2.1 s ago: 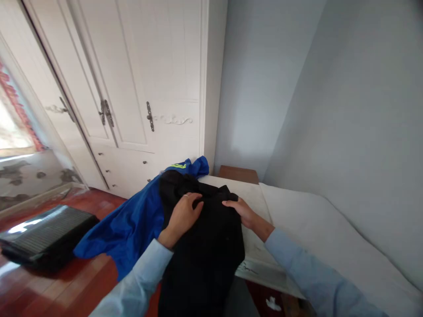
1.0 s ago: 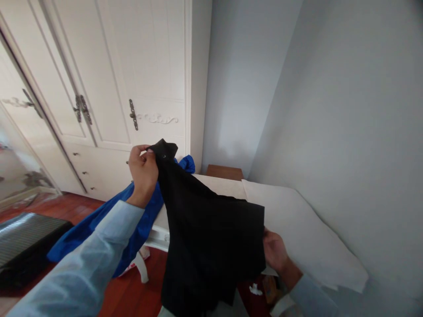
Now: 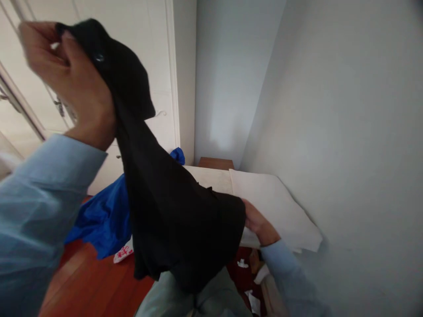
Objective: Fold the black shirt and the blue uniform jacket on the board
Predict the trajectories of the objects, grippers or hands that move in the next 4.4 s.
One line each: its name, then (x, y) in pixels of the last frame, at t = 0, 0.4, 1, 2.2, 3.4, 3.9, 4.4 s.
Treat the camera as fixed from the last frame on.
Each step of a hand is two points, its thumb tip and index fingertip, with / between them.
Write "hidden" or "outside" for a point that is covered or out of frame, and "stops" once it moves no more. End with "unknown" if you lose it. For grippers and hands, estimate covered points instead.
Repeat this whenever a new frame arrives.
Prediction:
black shirt: (182, 225) (213, 181) (221, 212) (207, 211) stops
right hand: (236, 200)/(235, 198) (279, 142)/(282, 149) (252, 177)/(252, 175) (273, 193)/(270, 189) (289, 195)/(296, 195) (279, 196)/(284, 197) (285, 193)/(282, 185)

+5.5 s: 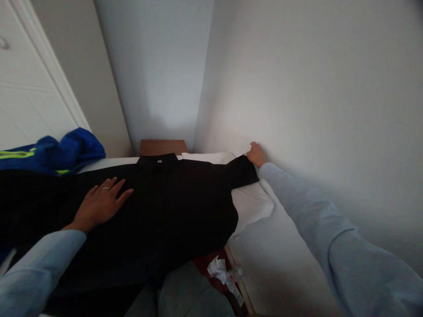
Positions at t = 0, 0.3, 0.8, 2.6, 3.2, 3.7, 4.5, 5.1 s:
right hand: (250, 152)/(250, 145) (222, 166)/(219, 161) (230, 171)/(227, 168) (254, 182)/(251, 180) (261, 179)/(257, 174) (250, 188)/(247, 187) (209, 172)/(206, 171) (150, 169)/(150, 163)

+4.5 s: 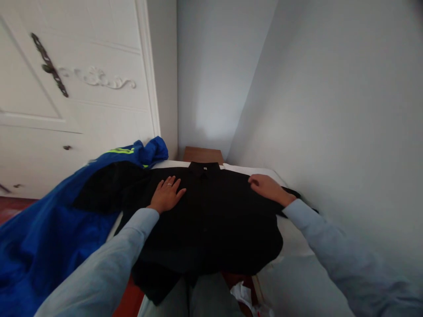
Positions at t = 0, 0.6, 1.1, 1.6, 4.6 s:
black shirt: (200, 220) (196, 218) (192, 221) (185, 223) (189, 228)
left hand: (183, 189)/(179, 180) (179, 186)/(174, 178) (127, 169)/(121, 165) (82, 143)/(70, 145) (172, 269)/(157, 252)
right hand: (252, 185)/(248, 184) (197, 173)/(197, 167) (198, 173)/(197, 168) (198, 174)/(198, 169) (253, 303)/(255, 303)

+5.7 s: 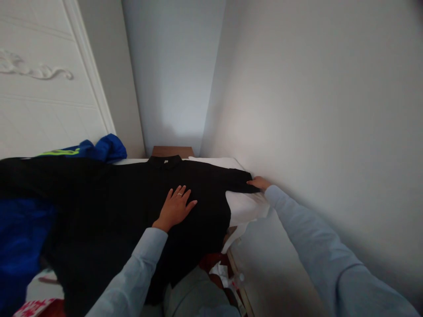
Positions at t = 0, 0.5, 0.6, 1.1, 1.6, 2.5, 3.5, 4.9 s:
left hand: (194, 201)/(190, 190) (194, 201)/(190, 191) (194, 201)/(190, 191) (194, 202)/(190, 191) (194, 201)/(190, 191) (194, 202)/(190, 191) (192, 198)/(190, 195) (187, 197)/(178, 188)
right hand: (245, 183)/(249, 184) (246, 178)/(246, 178) (248, 175)/(247, 176) (242, 167)/(245, 168) (241, 172)/(241, 173) (193, 165)/(194, 166) (200, 179)/(200, 172) (174, 183)/(170, 181)

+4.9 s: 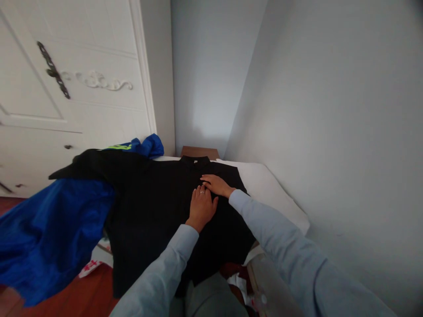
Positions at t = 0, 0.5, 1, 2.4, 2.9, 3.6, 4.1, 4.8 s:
black shirt: (178, 216) (192, 218) (188, 221) (188, 220) (189, 221) (180, 228) (178, 226) (176, 223)
left hand: (215, 198)/(207, 188) (188, 181)/(188, 175) (76, 165)/(66, 173) (136, 158)/(140, 163) (120, 204)/(126, 190) (117, 199)/(128, 195) (122, 195)/(127, 195) (121, 196)/(125, 194)
right hand: (203, 183)/(199, 180) (203, 187)/(200, 179) (203, 187)/(199, 181) (204, 187)/(200, 181) (204, 179)/(199, 171) (181, 180)/(180, 178) (168, 175)/(175, 176) (155, 161)/(154, 162)

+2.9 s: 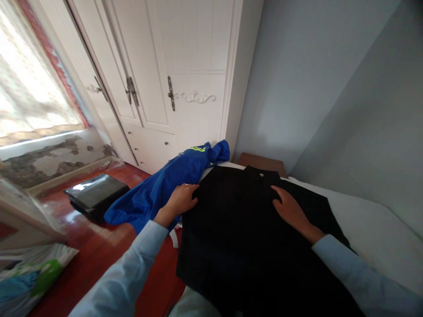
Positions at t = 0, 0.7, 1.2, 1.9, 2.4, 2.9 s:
black shirt: (251, 242) (242, 245) (239, 241) (237, 237) (241, 239) (242, 241)
right hand: (275, 199)/(268, 186) (247, 191)/(246, 188) (234, 181)/(241, 185) (223, 164)/(222, 165) (229, 181)/(235, 181) (232, 177)/(235, 177)

